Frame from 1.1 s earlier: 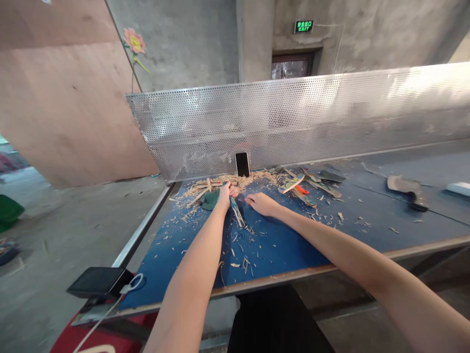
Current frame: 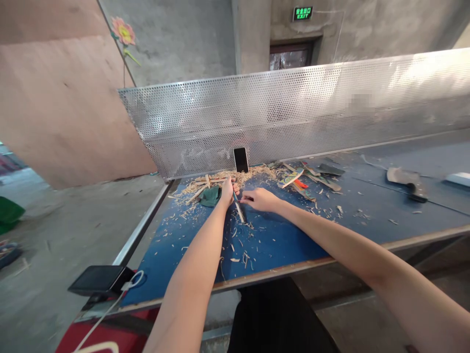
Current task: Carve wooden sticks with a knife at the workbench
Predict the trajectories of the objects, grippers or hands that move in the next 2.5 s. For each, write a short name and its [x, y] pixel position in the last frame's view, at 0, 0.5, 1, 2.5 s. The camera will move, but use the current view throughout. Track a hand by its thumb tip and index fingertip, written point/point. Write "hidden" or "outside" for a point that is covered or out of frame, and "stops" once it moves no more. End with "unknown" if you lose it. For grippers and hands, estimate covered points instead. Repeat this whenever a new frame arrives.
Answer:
right hand: [242, 201]/[243, 202] [241, 202]/[245, 204] [243, 208]/[249, 209] [243, 204]/[247, 205]

